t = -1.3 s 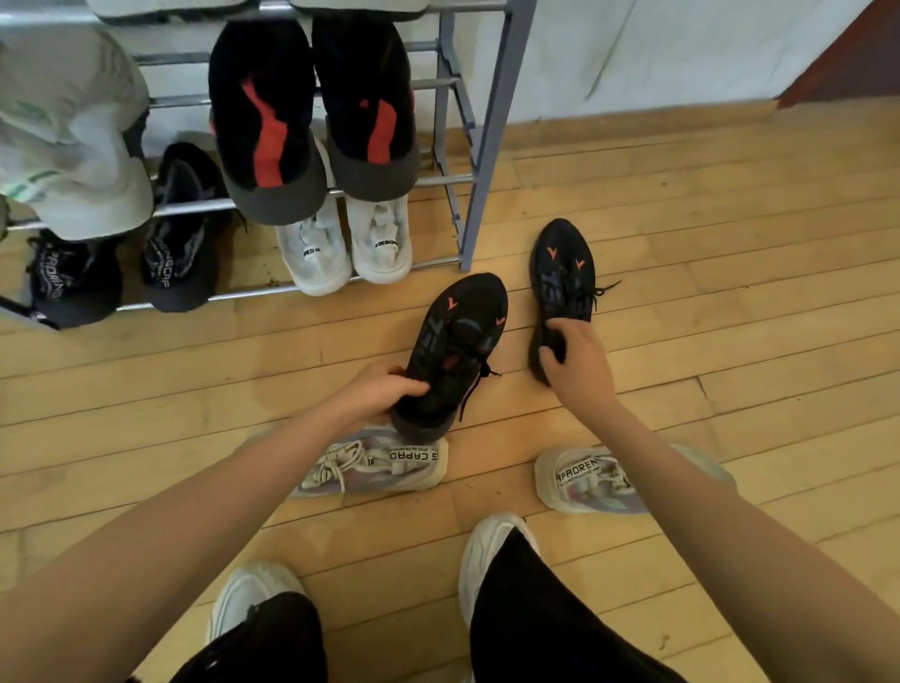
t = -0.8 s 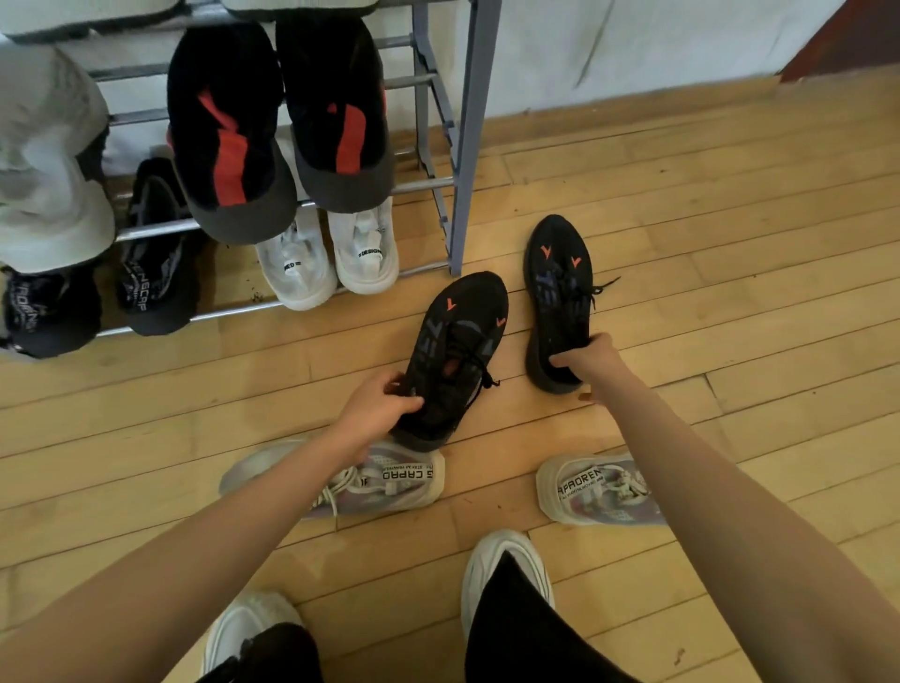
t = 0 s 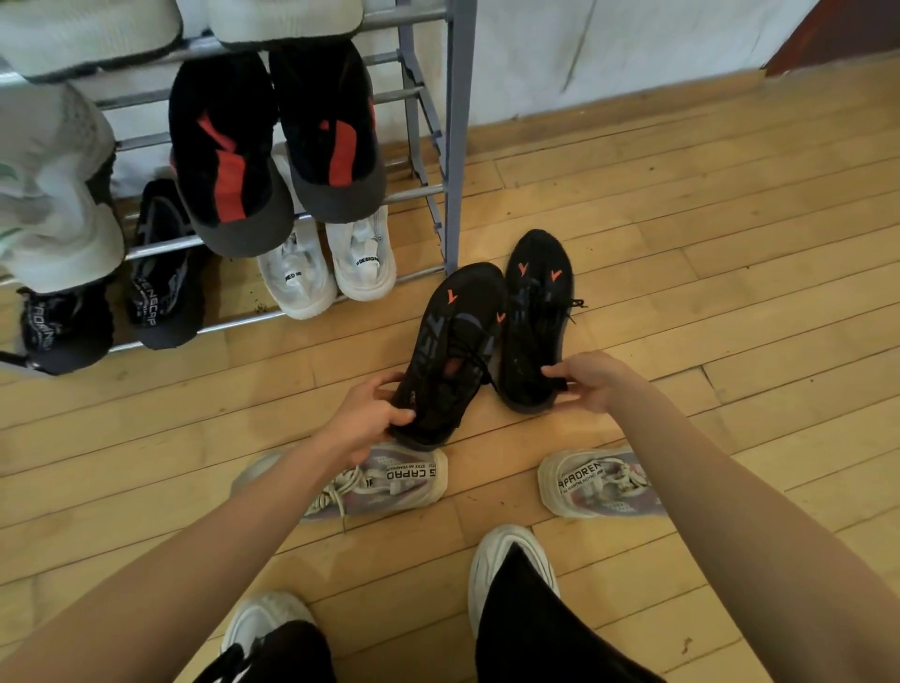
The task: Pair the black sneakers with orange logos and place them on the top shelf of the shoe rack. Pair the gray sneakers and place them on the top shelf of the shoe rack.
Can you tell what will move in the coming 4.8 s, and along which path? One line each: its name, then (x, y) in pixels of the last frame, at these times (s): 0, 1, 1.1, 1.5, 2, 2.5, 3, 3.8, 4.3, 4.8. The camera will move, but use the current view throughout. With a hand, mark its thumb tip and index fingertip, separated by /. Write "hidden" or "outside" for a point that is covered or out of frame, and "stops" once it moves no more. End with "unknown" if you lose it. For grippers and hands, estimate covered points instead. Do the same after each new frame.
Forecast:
black sneaker with orange logos: (450, 353) outside hidden hidden hidden hidden hidden hidden hidden hidden
black sneaker with orange logos: (534, 320) outside outside hidden hidden hidden hidden hidden hidden hidden
gray sneaker: (359, 480) (359, 480) (359, 480) (359, 480) (359, 480) (359, 480) (359, 480) (359, 480) (360, 481) (422, 408)
left hand: (410, 421)/(411, 377) (193, 232)/outside (24, 140)/outside unknown
right hand: (541, 375)/(542, 368) (611, 118)/(681, 37) outside unknown

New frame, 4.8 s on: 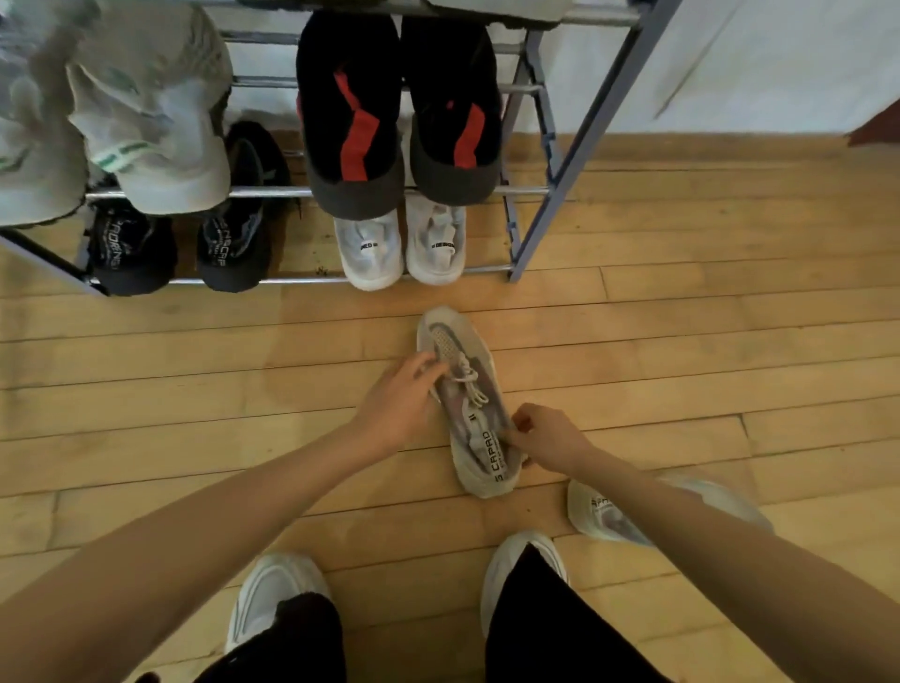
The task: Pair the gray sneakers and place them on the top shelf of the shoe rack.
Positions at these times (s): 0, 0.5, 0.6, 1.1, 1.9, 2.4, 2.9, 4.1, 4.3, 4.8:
gray sneaker: (468, 401) (471, 399) (472, 399) (478, 408) (470, 404) (469, 404) (464, 408) outside hidden hidden
gray sneaker: (654, 513) (654, 513) (659, 516) (561, 417) (382, 388) (395, 396) (397, 391) outside hidden hidden
left hand: (433, 394)/(449, 357) (480, 463)/(484, 405) (473, 461)/(482, 405) (531, 398)/(499, 367) (373, 468)/(365, 450) (398, 476)/(369, 469) (427, 482)/(383, 460) (403, 252)/(331, 118) unknown
right hand: (498, 427)/(513, 432) (629, 510)/(592, 468) (618, 477)/(591, 461) (539, 372)/(521, 363) (476, 421)/(505, 400) (486, 467)/(494, 457) (475, 470)/(482, 452) (670, 267)/(754, 140) outside unknown

